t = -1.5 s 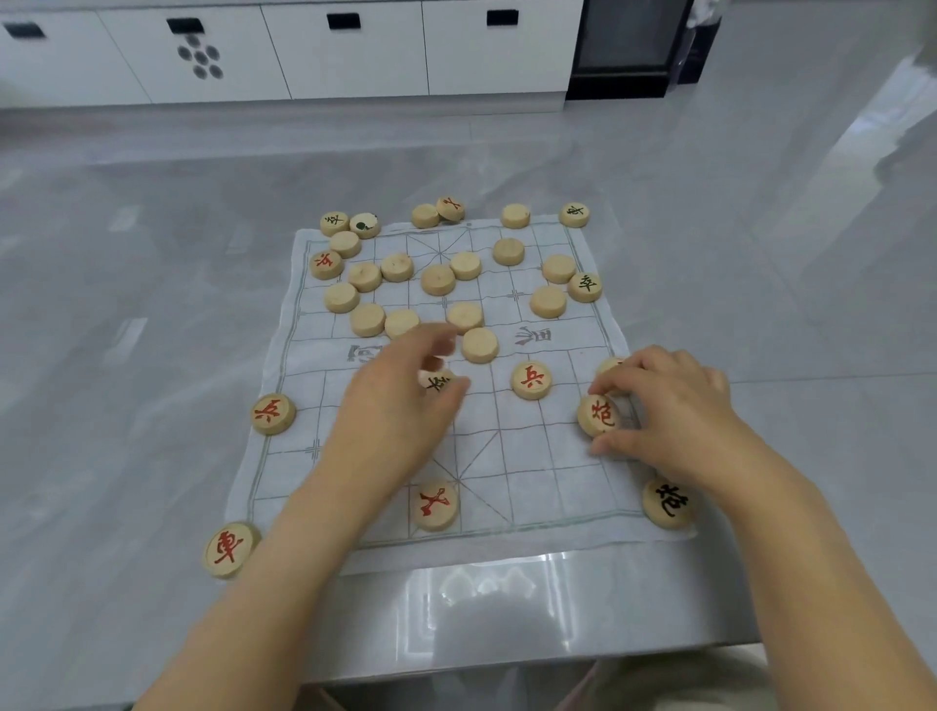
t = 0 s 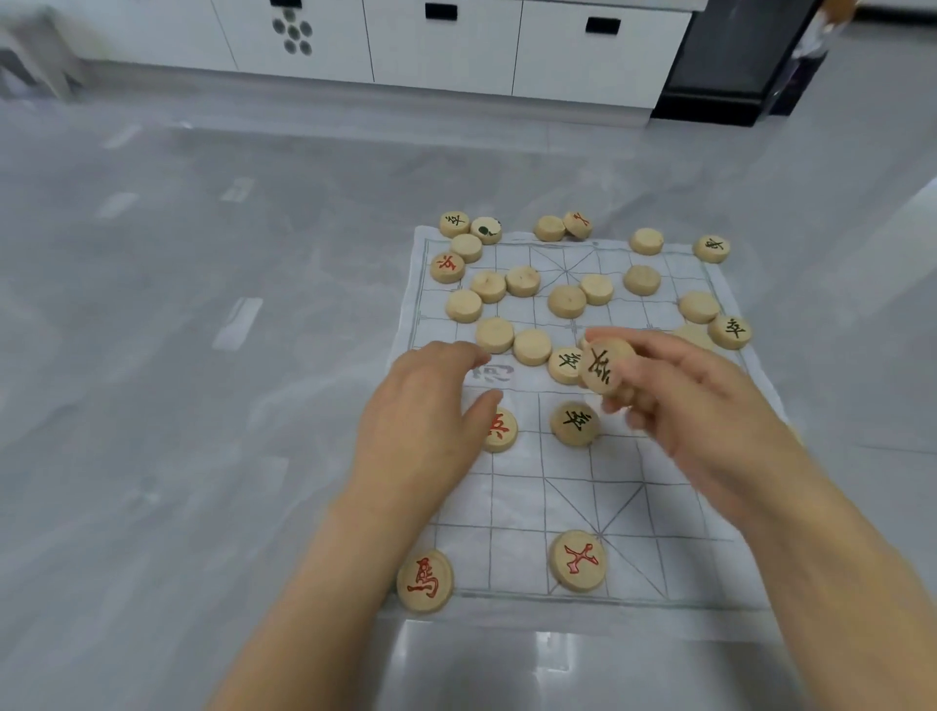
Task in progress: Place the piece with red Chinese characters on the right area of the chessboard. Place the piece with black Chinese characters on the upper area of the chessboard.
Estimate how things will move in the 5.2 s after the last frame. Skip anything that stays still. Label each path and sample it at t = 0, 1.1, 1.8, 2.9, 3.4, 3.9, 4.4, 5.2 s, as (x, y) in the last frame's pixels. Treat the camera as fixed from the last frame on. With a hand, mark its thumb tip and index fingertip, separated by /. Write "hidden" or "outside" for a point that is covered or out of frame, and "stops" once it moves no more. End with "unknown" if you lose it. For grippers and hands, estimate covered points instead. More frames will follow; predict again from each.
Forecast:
wooden piece with black 卒: (605, 365) (636, 367) stops
wooden piece with black 卒: (575, 422) (575, 422) (575, 422) (575, 422) (575, 422) (575, 422) (576, 423) (485, 376)
wooden piece with red 兵: (447, 267) (447, 267) (447, 267) (467, 263) (527, 346) (550, 368) (669, 405) (592, 426)
left hand: (495, 383)/(486, 341) (524, 405)/(507, 340) (541, 421)/(523, 375) (396, 346)/(372, 311) (371, 362)/(374, 341) (410, 440)/(413, 401) (596, 435)/(588, 372) (503, 391)/(496, 332)
right hand: (612, 351)/(582, 337) (616, 375)/(630, 340) (761, 474)/(760, 445) (457, 267)/(461, 236) (515, 370)/(510, 321) (541, 391)/(542, 337) (653, 429)/(656, 384) (569, 439)/(587, 373)

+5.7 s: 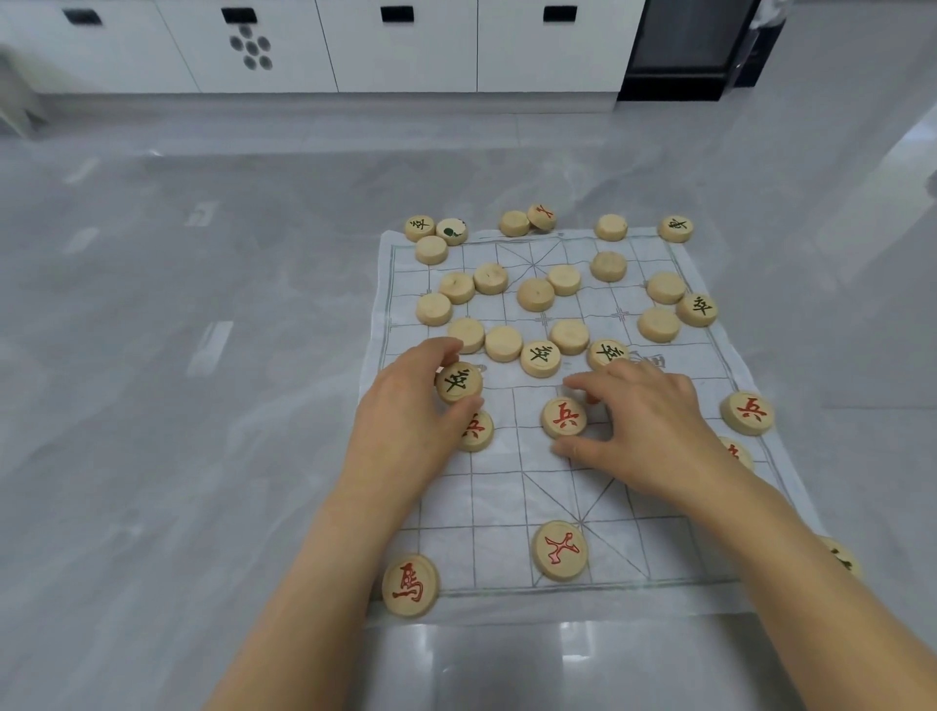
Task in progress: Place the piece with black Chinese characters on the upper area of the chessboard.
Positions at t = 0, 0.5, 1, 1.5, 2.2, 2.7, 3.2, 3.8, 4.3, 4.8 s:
wooden piece with black 卒: (458, 381) (438, 398) (406, 368) stops
wooden piece with red 相: (466, 334) (466, 334) (466, 334) (466, 334) (466, 334) (462, 339) (469, 336) (473, 596) (478, 588) (478, 588)
left hand: (477, 390)/(462, 331) (469, 411)/(438, 341) (413, 363)/(397, 327) (414, 357)/(396, 320) (406, 354)/(390, 330) (400, 356)/(381, 330) (385, 355)/(369, 329) (390, 365)/(378, 341) (394, 368)/(380, 341) (399, 370)/(383, 347)
right hand: (548, 430)/(555, 369) (542, 444)/(553, 364) (554, 416)/(574, 357) (477, 351)/(501, 318) (453, 334)/(477, 310) (451, 304)/(454, 317) (448, 345)/(469, 314) (465, 638)/(455, 581) (580, 571)/(569, 483) (532, 601)/(543, 507)

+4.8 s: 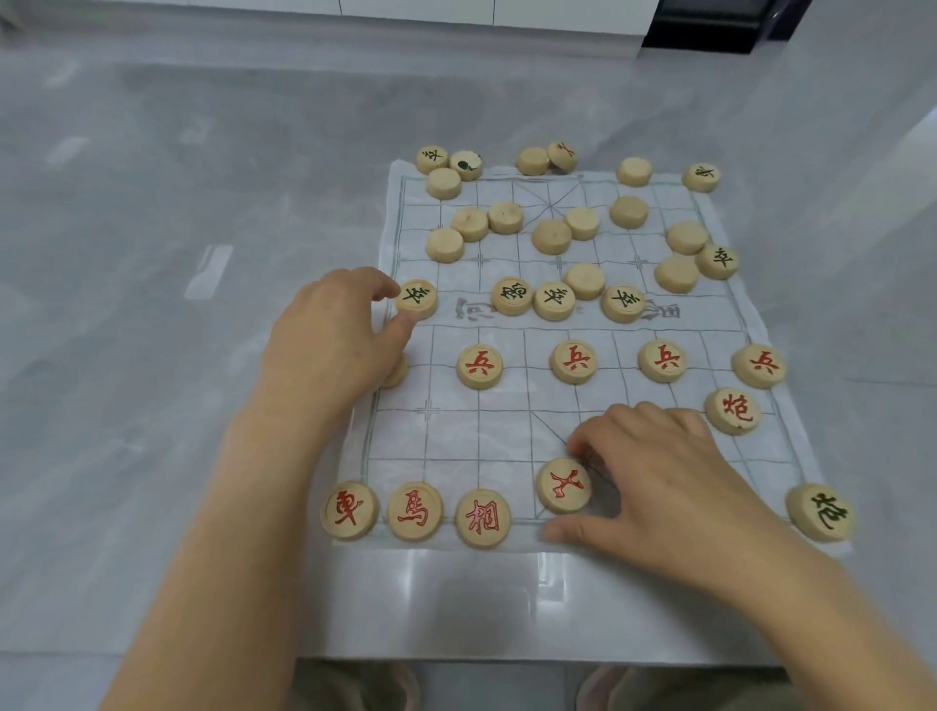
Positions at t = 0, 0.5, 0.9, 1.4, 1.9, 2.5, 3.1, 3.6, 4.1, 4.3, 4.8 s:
wooden piece with red 士: (564, 485) (538, 513) stops
wooden piece with black 馬: (583, 280) (583, 280) (583, 280) (595, 268) stops
wooden piece with red 帥: (687, 236) (687, 236) hidden hidden hidden (682, 235) (555, 291) (532, 359) (496, 438) (497, 437) (536, 396)
right hand: (538, 529)/(551, 444) (529, 558)/(509, 448) (591, 278)/(588, 229) (603, 234)/(603, 240) (648, 235)/(628, 227) (652, 240)/(674, 220) (565, 281)/(536, 262) (550, 401)/(508, 335) (466, 492)/(503, 420) (458, 490)/(515, 419) (537, 433)/(518, 377)

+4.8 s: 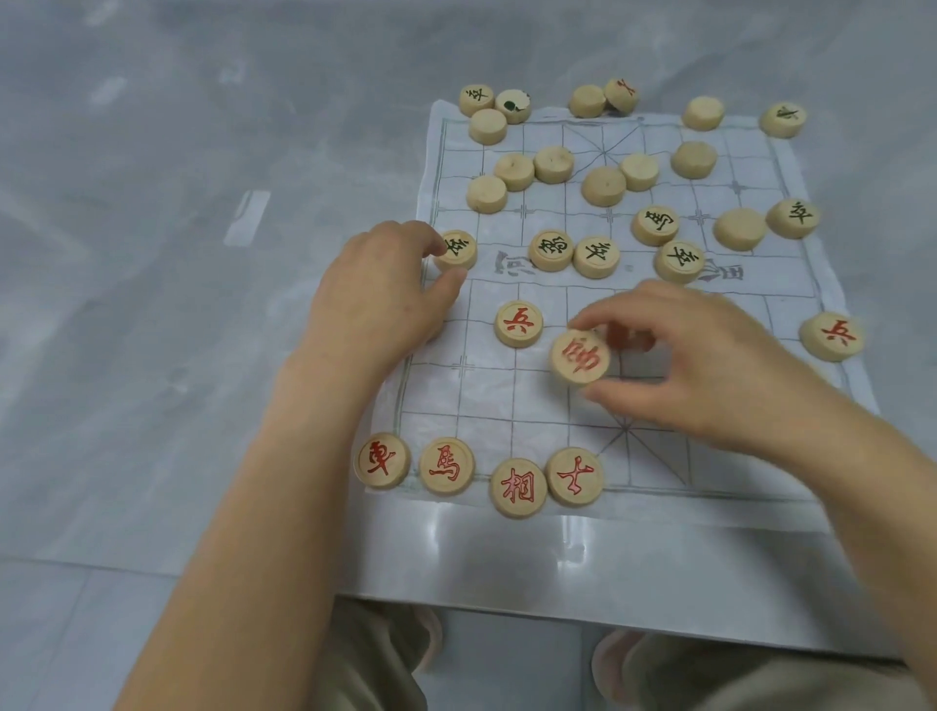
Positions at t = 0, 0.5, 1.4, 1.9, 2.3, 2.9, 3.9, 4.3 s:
wooden piece with red 相: (518, 487) (518, 487) (525, 475) (529, 468) (513, 471) stops
wooden piece with red 帥: (580, 356) (639, 484) stops
left hand: (456, 254)/(442, 231) (603, 422)/(572, 368) (590, 511)/(589, 426) (590, 520)/(578, 418) (519, 389)/(509, 387) (508, 365)/(492, 363) (554, 322)/(525, 331) (568, 296)/(539, 305)
right hand: (579, 395)/(561, 335) (644, 512)/(604, 453) (616, 525)/(608, 443) (623, 521)/(616, 446) (619, 522)/(613, 447) (616, 523)/(614, 446) (754, 358)/(777, 335) (728, 216)/(725, 195)

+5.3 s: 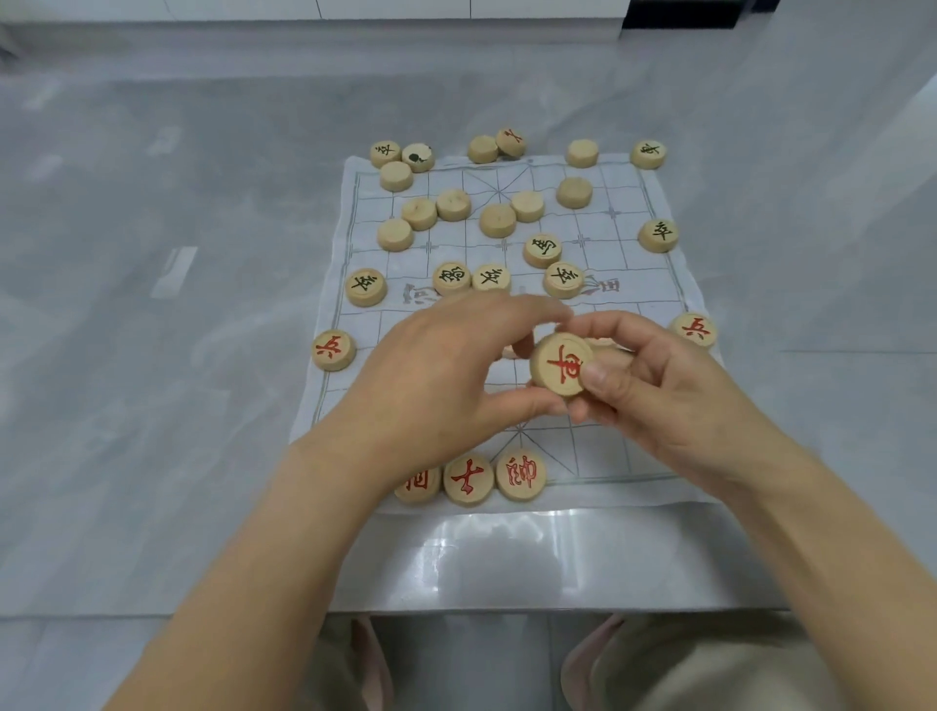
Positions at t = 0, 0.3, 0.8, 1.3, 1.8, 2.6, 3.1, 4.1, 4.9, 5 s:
wooden piece with red 車: (562, 364) (580, 363) (856, 409) (800, 437) (746, 473) stops
wooden piece with black 炮: (744, 461) (744, 461) (744, 461) (687, 405) (616, 353) (376, 240) (358, 261) stops
wooden piece with black 象: (395, 176) (395, 176) (395, 176) (395, 176) (395, 176) (395, 176) (395, 176) (395, 176) (402, 181) (421, 216)
left hand: (576, 396)/(572, 313) (595, 392)/(593, 335) (739, 454)/(736, 402) (713, 425)/(694, 387) (643, 373)/(625, 321) (387, 252)/(372, 222) (373, 259)/(343, 229) (393, 292)/(371, 272) (368, 302)/(342, 275) (389, 306)/(360, 261)
right hand: (584, 366)/(549, 327) (595, 373)/(587, 330) (837, 416)/(832, 388) (792, 456)/(784, 413) (737, 494)/(715, 442) (641, 398)/(635, 340) (594, 386)/(587, 345) (459, 188)/(462, 190) (396, 193)/(394, 158) (411, 207)/(404, 206)

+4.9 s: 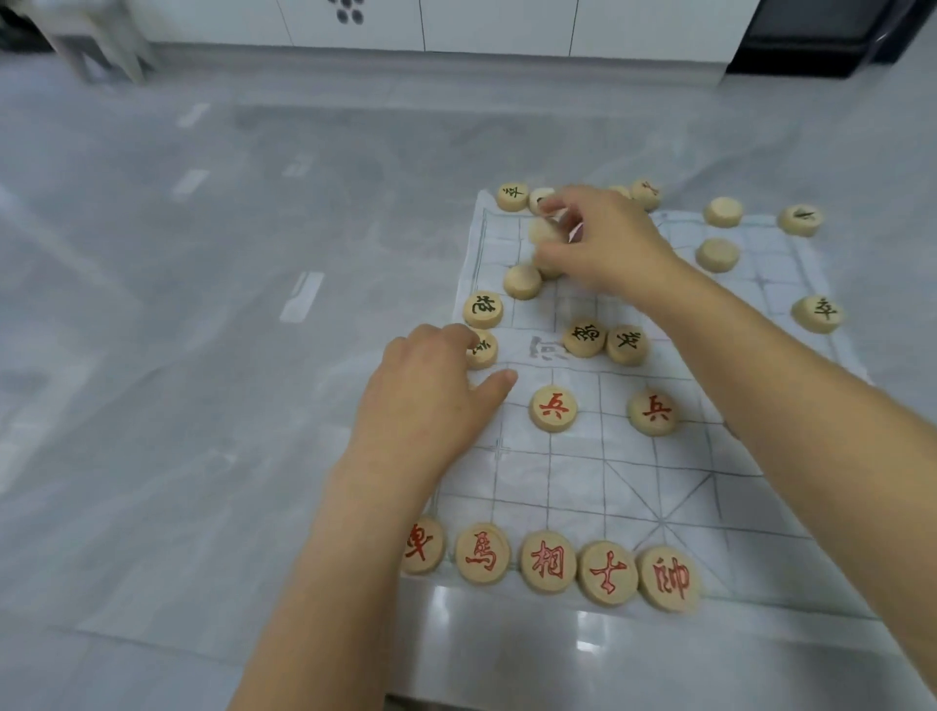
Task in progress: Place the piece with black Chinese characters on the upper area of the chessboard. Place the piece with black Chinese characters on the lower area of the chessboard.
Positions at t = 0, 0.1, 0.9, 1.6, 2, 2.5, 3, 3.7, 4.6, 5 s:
wooden piece with black 象: (545, 232) (576, 275) (667, 401) (603, 293) (595, 291) stops
wooden piece with red 士: (646, 194) (646, 194) (646, 194) (646, 194) (649, 194) (638, 210) (790, 481) (823, 536) (770, 599) (759, 601)
left hand: (512, 360)/(479, 324) (536, 368)/(503, 314) (701, 439)/(685, 367) (603, 391)/(557, 300) (554, 369)/(527, 322) (557, 373)/(531, 334) (699, 477)/(688, 394) (651, 450)/(622, 395) (701, 481)/(672, 423) (703, 484)/(674, 426)
right hand: (539, 243)/(538, 207) (571, 267)/(556, 261) (699, 376)/(677, 369) (591, 295)/(601, 271) (651, 201)/(675, 180) (627, 225)/(637, 198) (778, 521)/(771, 455) (814, 558)/(798, 488) (749, 615)/(738, 554) (765, 629)/(745, 511)

